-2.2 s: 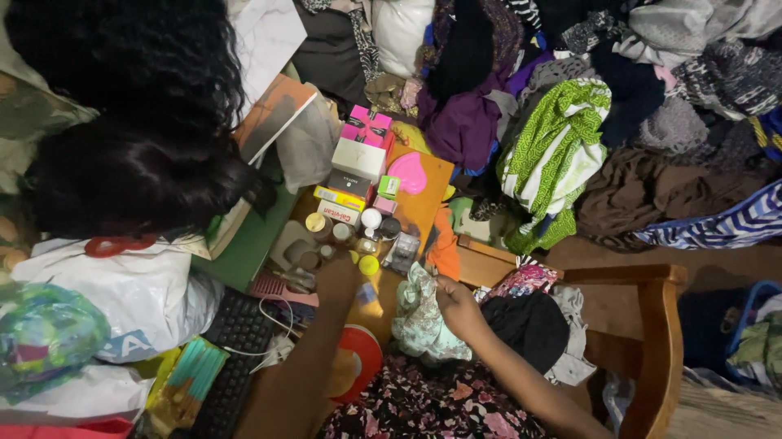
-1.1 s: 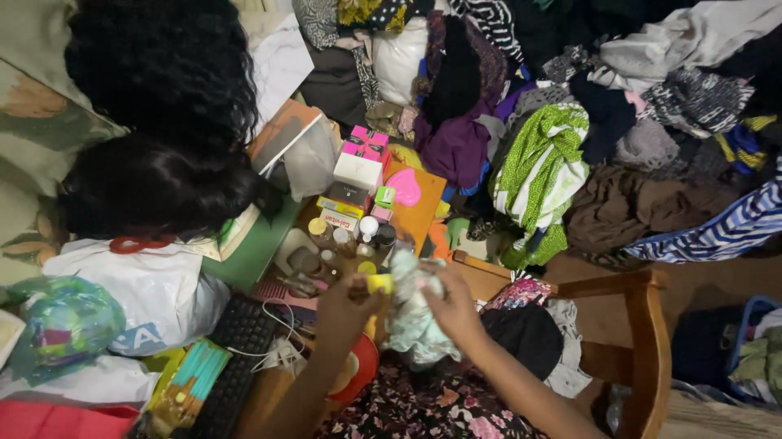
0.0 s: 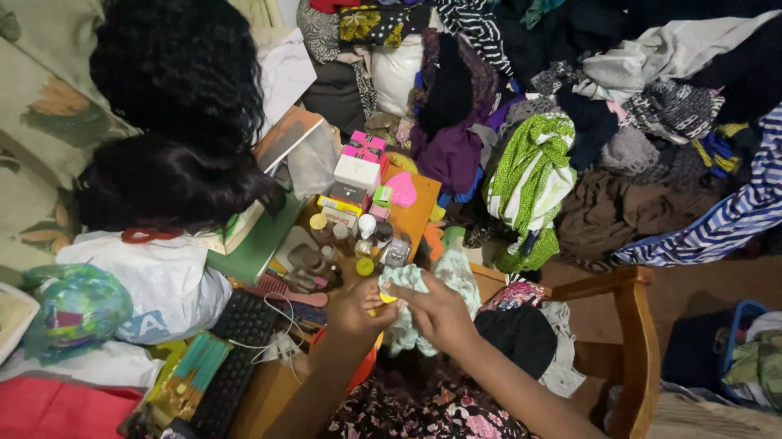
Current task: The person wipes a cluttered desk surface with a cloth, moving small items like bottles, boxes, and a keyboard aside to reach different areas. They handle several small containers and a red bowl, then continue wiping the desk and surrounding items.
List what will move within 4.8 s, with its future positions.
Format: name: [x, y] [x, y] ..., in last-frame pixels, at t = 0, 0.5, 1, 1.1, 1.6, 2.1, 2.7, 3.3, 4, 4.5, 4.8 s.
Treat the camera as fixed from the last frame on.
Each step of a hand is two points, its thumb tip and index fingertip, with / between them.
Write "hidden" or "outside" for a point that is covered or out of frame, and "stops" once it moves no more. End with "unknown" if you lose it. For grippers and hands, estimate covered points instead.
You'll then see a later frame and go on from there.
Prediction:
pale green patterned cloth: [422, 299] [401, 315] [405, 331] [401, 324] [406, 315] [408, 310] [406, 309] [409, 313] [412, 313] [414, 309] [415, 305]
small yellow-capped bottle: [387, 295] [384, 287] [381, 279] [365, 266] [351, 260] [350, 260] [348, 258] [340, 262] stops
left hand: [395, 306]/[388, 284] [397, 310]/[384, 280] [381, 290]/[378, 271] [363, 277]/[354, 257] [354, 272]/[347, 255] [348, 274]/[348, 267] [348, 279]/[349, 272] [359, 297]/[349, 289] [364, 266]/[360, 251] [363, 254]/[363, 247] [361, 258]/[364, 248]
right hand: [414, 310]/[389, 287] [410, 312]/[388, 301] [406, 285]/[397, 275] [407, 290]/[393, 279] [409, 285]/[399, 277] [411, 281]/[401, 272] [407, 277]/[399, 269] [414, 286]/[403, 277] [417, 283]/[407, 274] stops

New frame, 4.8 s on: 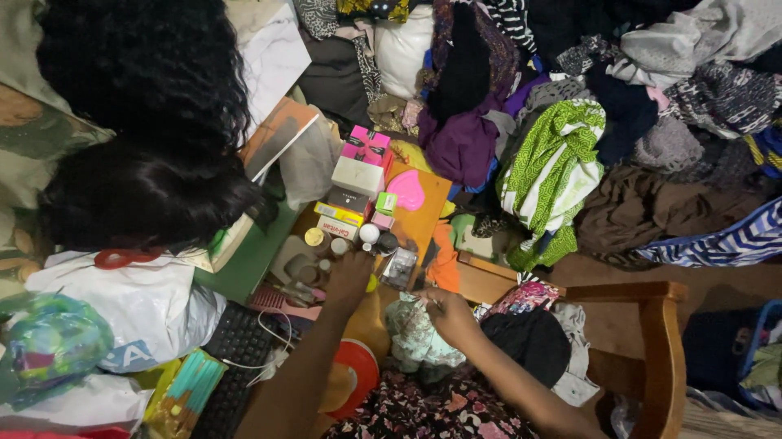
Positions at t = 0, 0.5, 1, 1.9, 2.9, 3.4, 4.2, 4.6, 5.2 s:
pale green patterned cloth: [419, 333] [418, 333] [402, 330] [407, 375] [403, 354] [399, 369] [399, 386] [402, 386] [405, 377]
small clear glass perfume bottle: hidden [360, 286] [368, 304] [384, 345] [374, 335] [369, 330] [371, 339] [369, 346] [378, 355]
left hand: [362, 271]/[366, 261] [361, 303]/[347, 284] [365, 331]/[365, 327] [383, 359]/[388, 326] [381, 357]/[377, 341] [371, 358]/[372, 326] [378, 346]/[374, 331] [385, 353]/[376, 336] [378, 363]/[377, 325]
right hand: [426, 305]/[416, 293] [424, 298]/[417, 290] [401, 341]/[387, 323] [429, 314]/[409, 313] [399, 368]/[381, 336] [413, 357]/[393, 334] [397, 344]/[409, 349] [390, 365]/[393, 336] [399, 356]/[396, 324]

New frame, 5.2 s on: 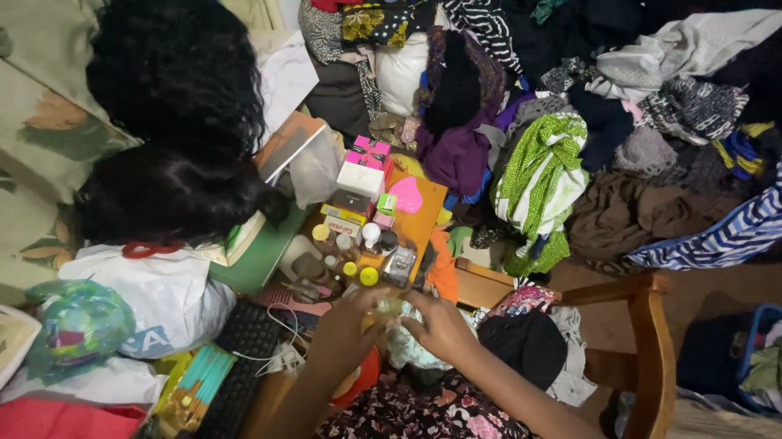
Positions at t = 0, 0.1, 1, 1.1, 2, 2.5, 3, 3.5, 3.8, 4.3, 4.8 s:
pale green patterned cloth: [412, 341] [412, 340] [432, 309] [432, 308] [429, 295] [432, 292] [436, 295] [434, 306] [421, 305] [425, 308] [420, 350]
small clear glass perfume bottle: [386, 309] [384, 310] hidden hidden hidden hidden hidden hidden hidden hidden [365, 274]
dark red bottle with silver cap: hidden hidden [373, 241] [373, 241] [373, 241] [371, 245] [369, 250] [367, 255] [386, 280] [390, 299] [403, 308]
left hand: [386, 322]/[385, 288] [386, 316]/[386, 293] [371, 265]/[373, 261] [372, 264]/[375, 258] [382, 267]/[396, 247] [381, 250]/[380, 243] [373, 256]/[370, 251] [357, 260]/[361, 250] [377, 270]/[373, 258] [382, 294]/[383, 280] [392, 297]/[390, 283]
right hand: [406, 322]/[402, 295] [403, 323]/[402, 297] [421, 282]/[428, 269] [421, 280]/[429, 269] [411, 270]/[418, 259] [416, 269]/[421, 256] [420, 270]/[426, 261] [421, 273]/[427, 265] [420, 272]/[419, 261] [408, 312]/[405, 282] [416, 305]/[417, 290]

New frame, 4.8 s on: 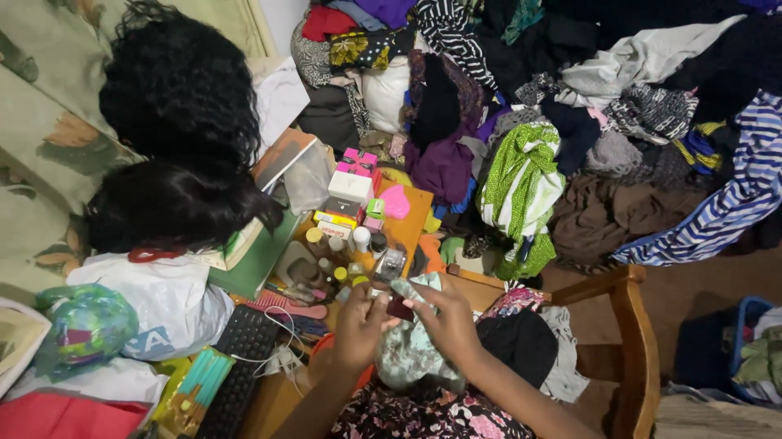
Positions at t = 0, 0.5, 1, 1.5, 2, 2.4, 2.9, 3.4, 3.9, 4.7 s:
pale green patterned cloth: [413, 344] [416, 309] [413, 347] [415, 351] [411, 343] [412, 324] [418, 338] [410, 336] stops
dark red bottle with silver cap: [397, 307] [384, 297] [402, 298] [399, 306] [391, 308] [382, 304] [392, 309] [386, 302] [391, 292] [384, 293]
left hand: [385, 296]/[384, 284] [387, 288]/[392, 284] [381, 285]/[389, 282] [395, 322]/[398, 287] [398, 321]/[390, 297] [384, 313]/[379, 294] [401, 321]/[391, 298] [392, 311]/[391, 293] [392, 310]/[389, 285] [393, 310]/[383, 299]
right hand: [408, 301]/[409, 287] [400, 316]/[405, 294] [407, 309]/[411, 274] [416, 294]/[398, 295] [431, 284]/[418, 289] [400, 318]/[405, 311] [415, 291]/[415, 289] [404, 311]/[409, 304] [390, 322]/[386, 311] [401, 308]/[403, 298]

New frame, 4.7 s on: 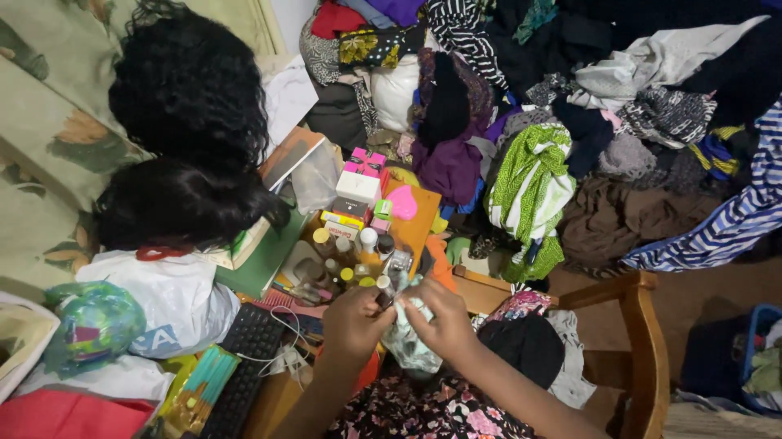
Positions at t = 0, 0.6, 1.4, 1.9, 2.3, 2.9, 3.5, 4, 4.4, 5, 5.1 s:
pale green patterned cloth: [412, 332] [403, 334] [417, 323] [413, 327] [427, 312] [437, 290] [431, 280] stops
dark red bottle with silver cap: [385, 293] [376, 289] [374, 292] [370, 293] [367, 262] hidden hidden hidden hidden hidden hidden
left hand: [394, 310]/[384, 299] [382, 298]/[378, 289] [375, 304]/[371, 276] [367, 299]/[358, 285] [369, 269]/[372, 253] [370, 264]/[371, 265] [378, 276]/[374, 271] [388, 262]/[384, 262] [372, 242]/[373, 237] [367, 235]/[368, 232] [362, 234]/[362, 230]
right hand: [402, 308]/[404, 298] [398, 306]/[403, 299] [418, 310]/[405, 277] [418, 292]/[422, 280] [429, 274]/[433, 269] [439, 258]/[443, 252] [433, 249]/[435, 242] [434, 248]/[436, 244] [433, 250]/[436, 245] [438, 249]/[441, 244] [440, 249]/[442, 242]

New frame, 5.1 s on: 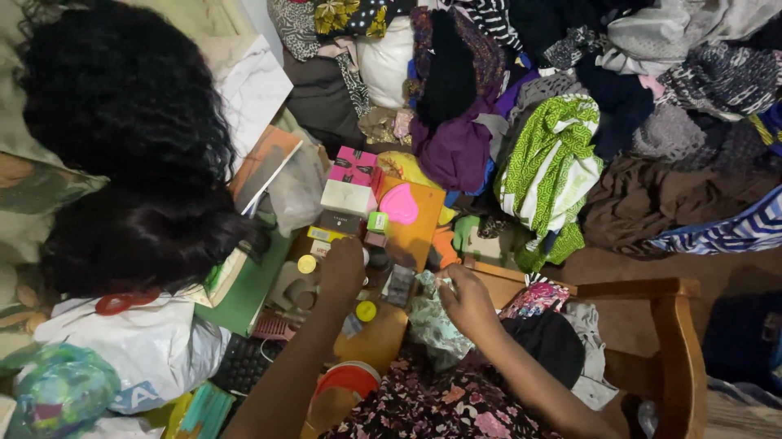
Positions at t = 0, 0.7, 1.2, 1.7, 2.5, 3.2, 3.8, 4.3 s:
pale green patterned cloth: [435, 317] [433, 347] [424, 381] [417, 379] [425, 374] [438, 339] [437, 308] [433, 304]
white lotion bottle with blue label: [364, 256] [389, 318] [391, 346] [386, 352] [384, 327] [351, 266] [361, 258] [364, 256]
left hand: [354, 259]/[354, 253] [368, 335]/[351, 305] [396, 370]/[379, 327] [400, 376]/[384, 331] [366, 348]/[361, 319] [353, 277]/[347, 250] [354, 262]/[353, 250] [364, 258]/[363, 254]
right hand: [440, 285]/[442, 276] [441, 287]/[426, 284] [429, 338]/[423, 314] [416, 372]/[408, 356] [440, 322]/[427, 322] [449, 297]/[444, 294] [443, 269]/[442, 264] [435, 267]/[435, 262]

